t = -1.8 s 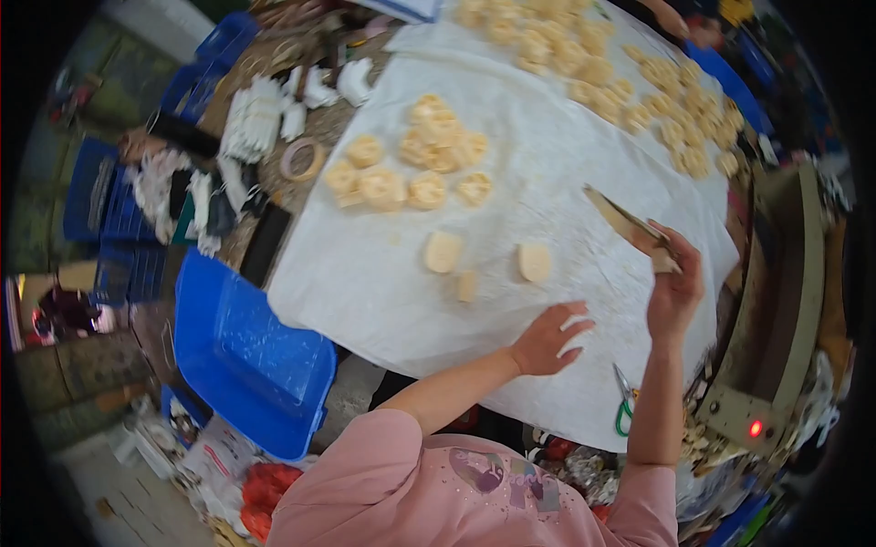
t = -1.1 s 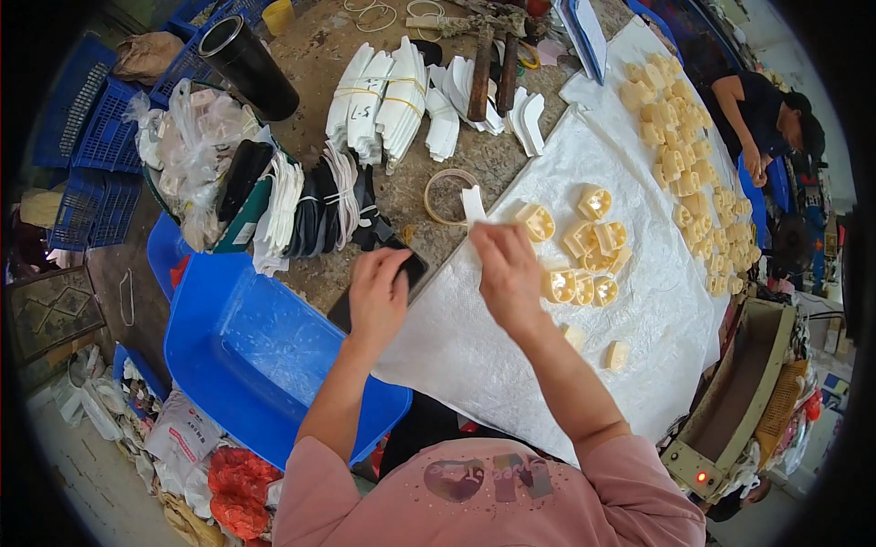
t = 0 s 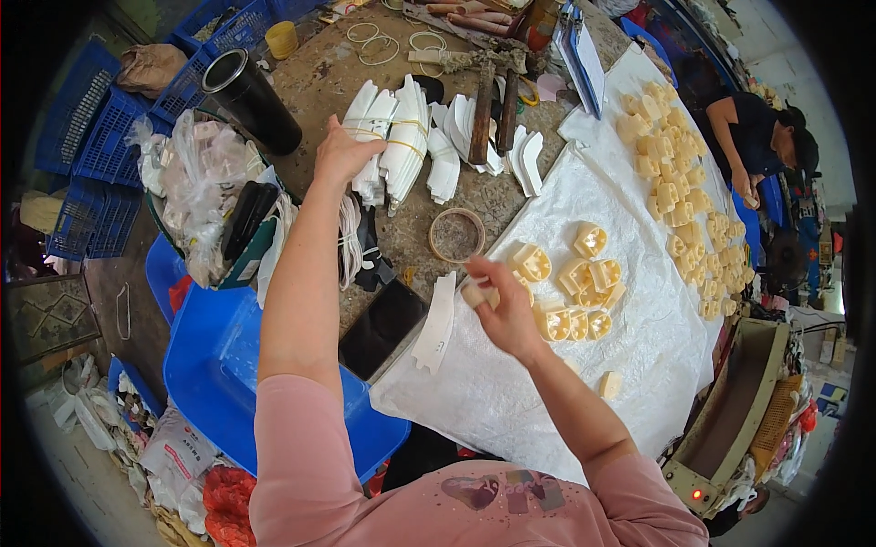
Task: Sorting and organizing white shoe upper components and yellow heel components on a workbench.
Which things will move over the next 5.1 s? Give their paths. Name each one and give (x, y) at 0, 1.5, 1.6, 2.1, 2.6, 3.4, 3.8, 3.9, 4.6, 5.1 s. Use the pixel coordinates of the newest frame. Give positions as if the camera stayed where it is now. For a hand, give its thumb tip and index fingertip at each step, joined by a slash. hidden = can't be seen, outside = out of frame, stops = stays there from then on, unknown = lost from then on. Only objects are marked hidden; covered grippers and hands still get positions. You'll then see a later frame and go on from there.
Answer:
bundle of white shoe pieces marked L-5: (367, 134) (559, 237) (550, 186) (399, 280) (346, 276) (418, 317) (491, 351) (505, 360) (469, 397) (439, 376)
banded bundle of white shoe pieces: (405, 139) (580, 285) (507, 262) (501, 276) (597, 216) (599, 155) stops
yellow rubber band: hidden hidden hidden (382, 274) (340, 269) (416, 324) (479, 364) (496, 377) hidden hidden
left hand: (381, 144)/(340, 123) (552, 341)/(556, 308) (528, 317)/(481, 252) (359, 316)/(403, 269) (316, 323)/(345, 271) (424, 362)/(412, 318) (477, 394)/(475, 332) (498, 420)/(497, 343) (454, 448)/(461, 400) (436, 429)/(433, 381)
right hand: (466, 293)/(470, 262) (567, 253)/(510, 223) (551, 264)/(534, 219) (550, 321)/(541, 308) (611, 286)/(631, 222) (498, 312)/(496, 280) (501, 394)/(510, 386) (520, 410)/(527, 402) (624, 304)/(604, 291) (565, 81)/(555, 66)

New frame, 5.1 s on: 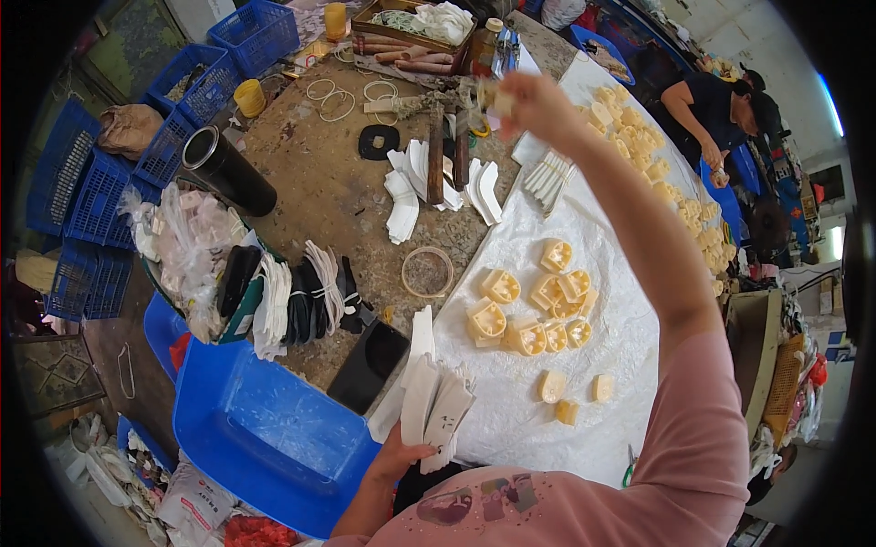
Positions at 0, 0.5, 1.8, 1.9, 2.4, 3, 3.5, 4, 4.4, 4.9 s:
bundle of white shoe pieces marked L-5: (431, 403) (429, 410) (435, 379) (448, 377) (496, 385) (485, 400) (479, 399) (502, 430) stops
wooden-handled awl: hidden hidden hidden hidden hidden hidden hidden hidden (680, 442) (650, 462)
small stack of white shoe strips: hidden hidden hidden hidden hidden hidden (500, 397) (559, 452) (578, 470) (552, 490)
left hand: (433, 452)/(427, 409) (431, 450)/(422, 409) (448, 428)/(432, 389) (459, 425)/(447, 385) (493, 416)/(468, 375) (481, 422)/(478, 396) (475, 414)/(494, 400) (550, 460)/(552, 459) (570, 479)/(582, 464) (552, 494)/(557, 486)
right hand: (503, 113)/(493, 100) (494, 12)/outside (622, 457)/(626, 451) (624, 464)/(630, 460) (629, 470)/(638, 462) (626, 466)/(636, 459) (652, 469)/(660, 462) (662, 449)/(666, 448) (674, 447)/(682, 443) (642, 497)/(650, 485)

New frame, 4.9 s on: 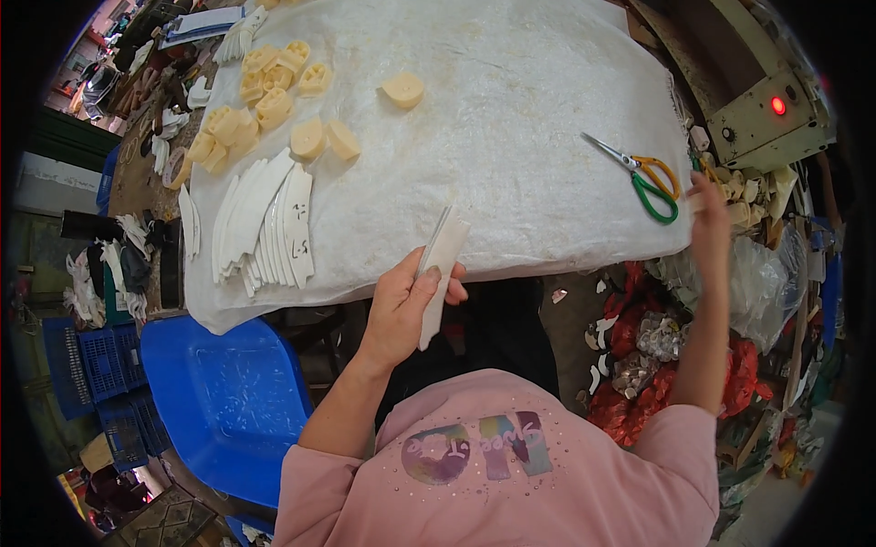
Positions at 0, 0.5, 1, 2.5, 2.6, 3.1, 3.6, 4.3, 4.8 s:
wooden-handled awl: (660, 153) (594, 215) (471, 317) (492, 295) (484, 299) (482, 340) (591, 334) (567, 308) (524, 304)
small stack of white shoe strips: (441, 267) (442, 308) (451, 335) (470, 306) (468, 316) (458, 323) (481, 315) (536, 347) (459, 305)
clear plastic film: hidden hidden hidden hidden hidden (462, 336) (592, 285) hidden hidden
left hand: (439, 271)/(457, 258) (444, 308)/(457, 302) (446, 309)/(471, 301) (463, 299)/(478, 283) (469, 310)/(480, 291) (443, 295)/(478, 292) (467, 307)/(491, 307) (531, 352)/(536, 359) (454, 298)/(466, 270)
right hand: (701, 210)/(691, 178) (496, 321)/(466, 294) (492, 335)/(464, 310) (512, 320)/(496, 292) (507, 322)/(488, 293) (495, 345)/(468, 321) (614, 309)/(619, 288) (612, 321)/(610, 304) (493, 318)/(500, 310)

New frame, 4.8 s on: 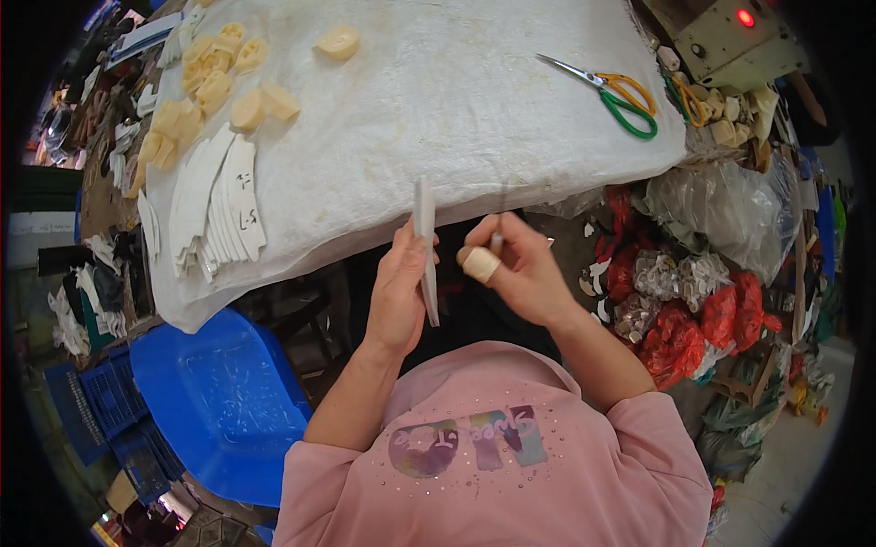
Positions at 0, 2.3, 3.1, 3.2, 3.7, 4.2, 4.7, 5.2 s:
wooden-handled awl: (498, 235) (483, 247) (483, 264) (476, 269) (474, 261) (472, 268) (478, 279) (472, 284)
small stack of white shoe strips: (426, 249) (456, 251) (438, 286) (443, 286) (450, 273) (452, 284) (457, 297) (452, 300)
left hand: (417, 240)/(429, 211) (448, 275)/(448, 231) (424, 283)/(432, 268) (430, 282)/(434, 256) (442, 288)/(444, 249) (443, 290)/(443, 278) (452, 298)/(452, 294) (446, 303)/(446, 300)
right hand: (464, 256)/(472, 248) (461, 271)/(467, 273) (471, 286)/(471, 272) (466, 288)/(463, 272) (456, 281)/(457, 265) (462, 288)/(461, 268) (467, 301)/(460, 286) (460, 304)/(455, 288)

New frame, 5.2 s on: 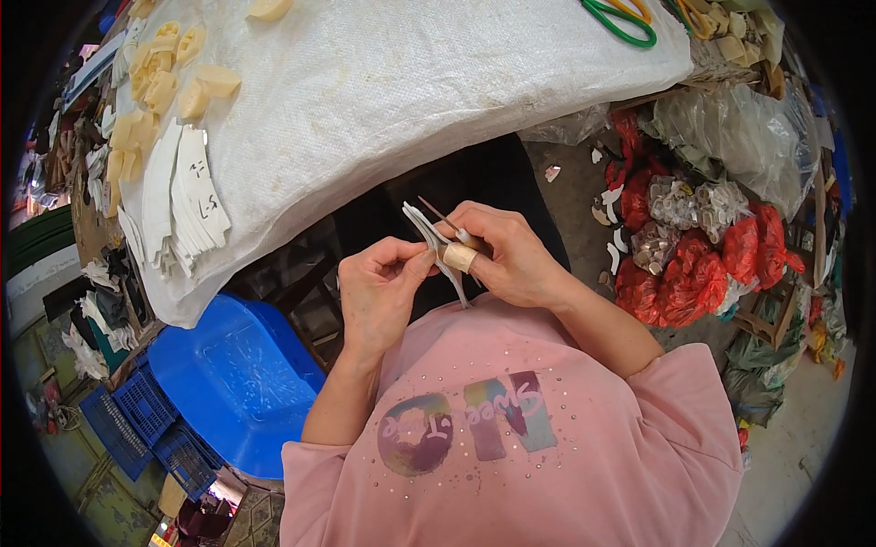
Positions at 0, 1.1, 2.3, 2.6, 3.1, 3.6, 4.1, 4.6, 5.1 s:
wooden-handled awl: (457, 230) (489, 201) (452, 4) (447, 40) (454, 85) (436, 140) (453, 157) (377, 123) (287, 105)
small stack of white shoe strips: (437, 250) (454, 220) (428, 55) stops
curved white shoe strip: hidden (416, 236) (257, 108) stops
small marked stack of white strips: hidden hidden hidden (197, 145) (214, 137) (217, 135) (195, 166) (299, 181) (281, 245)
shiny silver shoe strip: hidden hidden hidden hidden hidden hidden hidden (351, 200) (281, 154)
left hand: (430, 254)/(431, 250) (405, 241)/(405, 241) (247, 152)/(242, 126) (219, 175)/(189, 158) (218, 159)/(210, 154) (221, 162)/(203, 152) (197, 170)/(175, 149) (311, 185)/(298, 144) (270, 226)/(280, 211)
right hand: (446, 254)/(438, 236) (474, 213)/(466, 204) (442, 29)/(435, 8) (439, 63)/(430, 42) (468, 112)/(443, 76) (458, 162)/(422, 128) (429, 186)/(418, 149) (353, 158)/(363, 161) (305, 133)/(279, 92)

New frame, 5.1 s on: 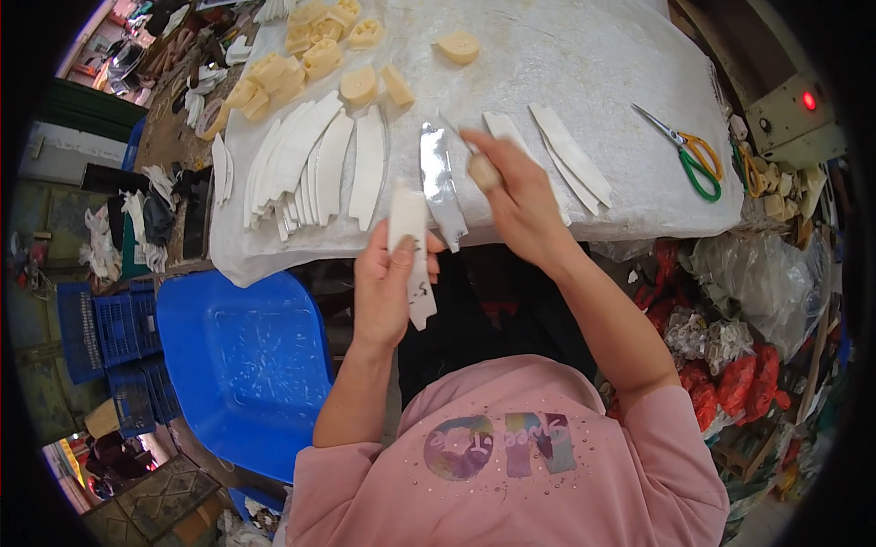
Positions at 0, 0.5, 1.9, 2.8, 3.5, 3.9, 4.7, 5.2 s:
wooden-handled awl: (469, 148) (510, 249) (602, 280) (602, 280) (576, 288) (570, 278) hidden hidden
small marked stack of white strips: (411, 256) (497, 279) (533, 290) (485, 240) (547, 273) (549, 276) (549, 303) (544, 307)
clear film with marker writing: hidden hidden (572, 274) (576, 271) (564, 269) (566, 261) (523, 254) (509, 257)
left hand: (410, 236)/(421, 228) (500, 255)/(511, 259) (545, 311)/(578, 295) (498, 242)/(498, 218) (549, 280)/(544, 261) (543, 285)/(543, 274) (547, 295)/(546, 295) (543, 298)/(542, 295)
right hand: (474, 178)/(467, 134) (537, 277)/(515, 241) (598, 290)/(588, 264) (612, 307)/(591, 274) (547, 296)/(557, 267) (552, 299)/(556, 273) (556, 312)/(538, 301) (550, 312)/(531, 306)

